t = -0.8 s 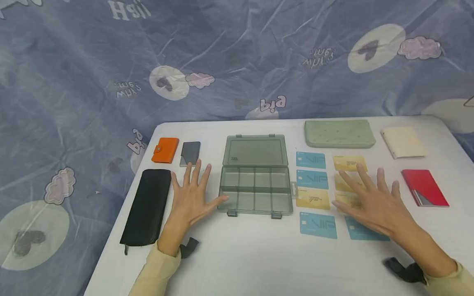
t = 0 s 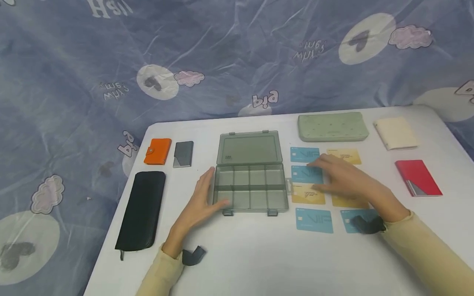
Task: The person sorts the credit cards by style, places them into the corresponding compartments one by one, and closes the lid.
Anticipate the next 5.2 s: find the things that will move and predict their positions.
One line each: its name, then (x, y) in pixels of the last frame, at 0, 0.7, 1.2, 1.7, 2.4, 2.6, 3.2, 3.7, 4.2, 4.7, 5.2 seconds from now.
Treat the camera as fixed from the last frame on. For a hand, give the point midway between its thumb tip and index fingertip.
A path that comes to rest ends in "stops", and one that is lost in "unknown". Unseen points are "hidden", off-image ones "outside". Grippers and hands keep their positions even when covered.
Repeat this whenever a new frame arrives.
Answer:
blue VIP card: (307, 174) (307, 173) (306, 173) (306, 172) (296, 164) (274, 169) (263, 176) stops
blue VIP card: (304, 155) (304, 155) (304, 155) (304, 155) (304, 155) (304, 155) (304, 155) (301, 161) (302, 164) (302, 165) (306, 165)
right hand: (316, 178) (316, 175) (315, 175) (314, 174) (304, 166) (282, 171) (283, 171) (309, 173) (309, 166) (309, 167) (313, 165)

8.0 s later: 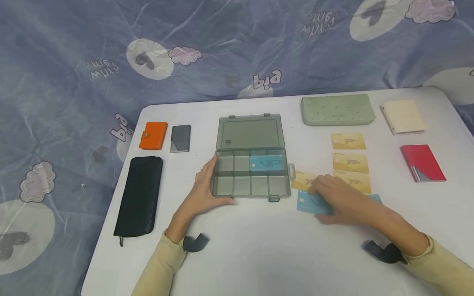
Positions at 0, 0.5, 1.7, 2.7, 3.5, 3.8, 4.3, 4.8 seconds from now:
blue VIP card: (315, 203) (315, 204) (315, 201) (267, 157) (271, 165) stops
blue VIP card: (376, 199) (376, 199) (376, 199) (376, 199) (376, 199) (366, 207) (364, 205) (361, 201)
right hand: (319, 207) (321, 209) (323, 203) (276, 160) (332, 181) (364, 206) (367, 209) (363, 203)

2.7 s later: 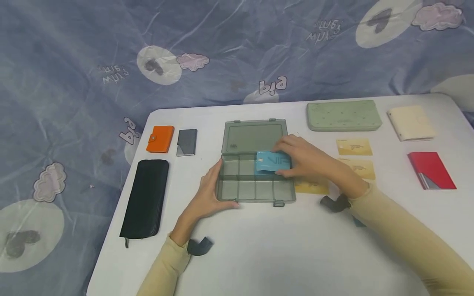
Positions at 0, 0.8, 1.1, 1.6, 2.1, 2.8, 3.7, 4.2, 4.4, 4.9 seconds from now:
blue VIP card: (358, 223) (358, 223) (374, 214) (371, 211) (367, 207) (360, 199) (272, 164) (259, 167) stops
right hand: (281, 164) (338, 186) (371, 212) (374, 216) (369, 210) (359, 200) (274, 165) (312, 175) (322, 183) (322, 185)

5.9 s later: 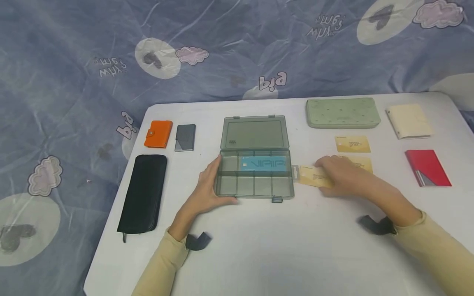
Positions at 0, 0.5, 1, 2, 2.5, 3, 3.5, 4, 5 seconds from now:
blue VIP card: (258, 164) (258, 164) (258, 164) (270, 164) stops
gold VIP card: (315, 176) (302, 170) (271, 181) (273, 187) stops
gold VIP card: (353, 144) (353, 144) (353, 144) (353, 144) (353, 144) (337, 150) (334, 154) (333, 156) (282, 176)
right hand: (326, 176) (310, 172) (278, 183) (284, 177) (346, 165) (343, 167) (340, 156) (335, 155) (283, 178)

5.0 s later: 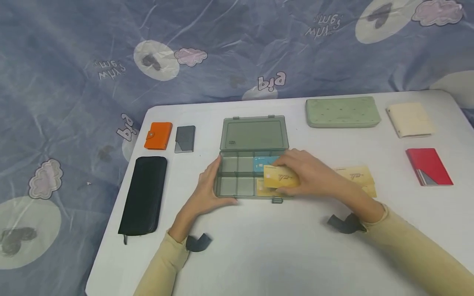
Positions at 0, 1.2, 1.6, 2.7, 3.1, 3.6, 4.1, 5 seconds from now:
gold VIP card: (281, 177) (271, 188) (271, 188) (271, 188) hidden hidden hidden hidden
gold VIP card: (354, 175) (353, 176) (351, 172) (280, 177) (266, 184) (273, 188) stops
gold VIP card: (367, 191) (367, 191) (367, 191) (367, 191) (367, 191) (367, 191) (357, 186) (349, 176)
right hand: (282, 179) (359, 178) (358, 173) (286, 180) (274, 187) (328, 182) (359, 187) (354, 177)

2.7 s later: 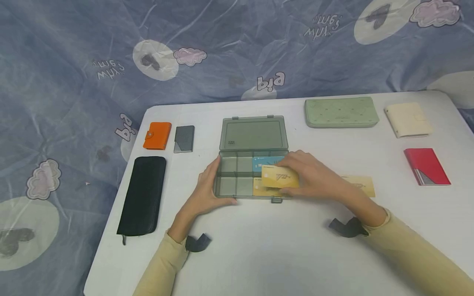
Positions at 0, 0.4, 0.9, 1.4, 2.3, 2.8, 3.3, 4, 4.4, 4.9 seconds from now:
gold VIP card: (280, 177) (267, 184) (273, 187) (273, 187) (273, 187) (273, 187) (273, 187) (273, 187) (273, 187) hidden
gold VIP card: (358, 186) (358, 186) (358, 186) (356, 185) (348, 175) (350, 169) (294, 176) (270, 185) (262, 186) (262, 186)
right hand: (285, 180) (273, 186) (327, 182) (358, 186) (353, 177) (353, 171) (295, 177) (277, 184) (296, 174) (280, 192)

